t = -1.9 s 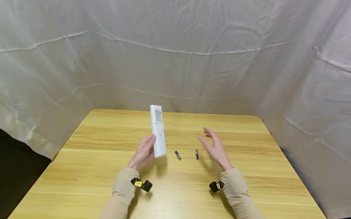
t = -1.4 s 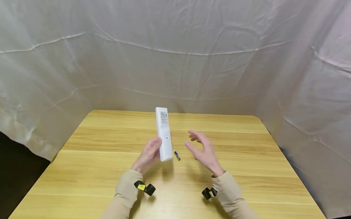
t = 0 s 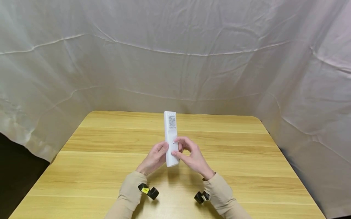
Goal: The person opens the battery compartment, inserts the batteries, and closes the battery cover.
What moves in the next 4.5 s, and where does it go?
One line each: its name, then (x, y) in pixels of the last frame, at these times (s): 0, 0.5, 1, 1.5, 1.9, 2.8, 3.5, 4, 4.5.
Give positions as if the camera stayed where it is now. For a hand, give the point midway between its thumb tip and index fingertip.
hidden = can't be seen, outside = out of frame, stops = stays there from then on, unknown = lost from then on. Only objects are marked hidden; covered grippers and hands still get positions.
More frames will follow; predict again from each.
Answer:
white battery cover: (175, 150) (176, 150) (176, 150) (177, 150) (179, 151) (192, 145) (203, 137) (205, 143) (206, 146)
left hand: (175, 143) (175, 144) (175, 144) (175, 143) (175, 143) (171, 140) (169, 140) stops
right hand: (175, 147) (175, 149) (176, 149) (177, 149) (180, 150) (198, 142) (206, 143) (207, 149) (209, 152)

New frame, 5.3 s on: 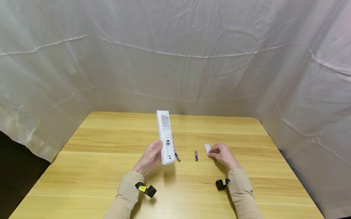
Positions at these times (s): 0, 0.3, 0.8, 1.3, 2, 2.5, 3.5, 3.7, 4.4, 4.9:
blue AAA battery: (196, 156) (196, 156) (196, 156) (196, 156) (196, 154) (195, 154) (194, 146) (194, 143) (188, 140) (180, 144)
right hand: (210, 154) (209, 155) (207, 150) (199, 152) (194, 156) (195, 156) (195, 147) (194, 146) (189, 144) (183, 148)

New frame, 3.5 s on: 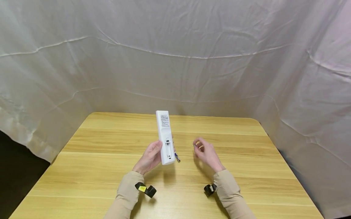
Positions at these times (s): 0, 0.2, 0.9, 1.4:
blue AAA battery: (194, 147) (194, 143) (188, 141) (181, 144)
right hand: (195, 147) (194, 146) (190, 144) (184, 148)

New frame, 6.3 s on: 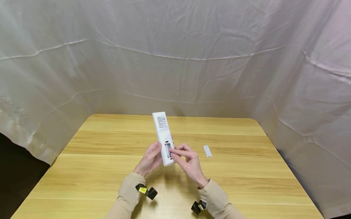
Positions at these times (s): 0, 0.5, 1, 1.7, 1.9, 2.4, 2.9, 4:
blue AAA battery: hidden (178, 160) (178, 160) (179, 159) (179, 159) (179, 158) (181, 160) (181, 146)
right hand: (173, 153) (183, 145) (180, 151) (177, 159) (176, 158) (177, 157) (181, 163) (181, 145)

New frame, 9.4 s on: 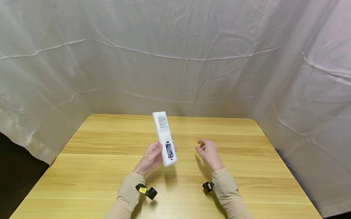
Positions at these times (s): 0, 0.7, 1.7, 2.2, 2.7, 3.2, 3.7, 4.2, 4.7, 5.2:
white battery cover: (208, 151) (206, 150) (205, 151) (204, 151) (204, 150) (202, 143) (201, 140) (203, 137) (199, 137) (191, 139)
right hand: (198, 145) (209, 152) (209, 155) (209, 154) (208, 152) (206, 143) (203, 141) (203, 138) (199, 135) (193, 134)

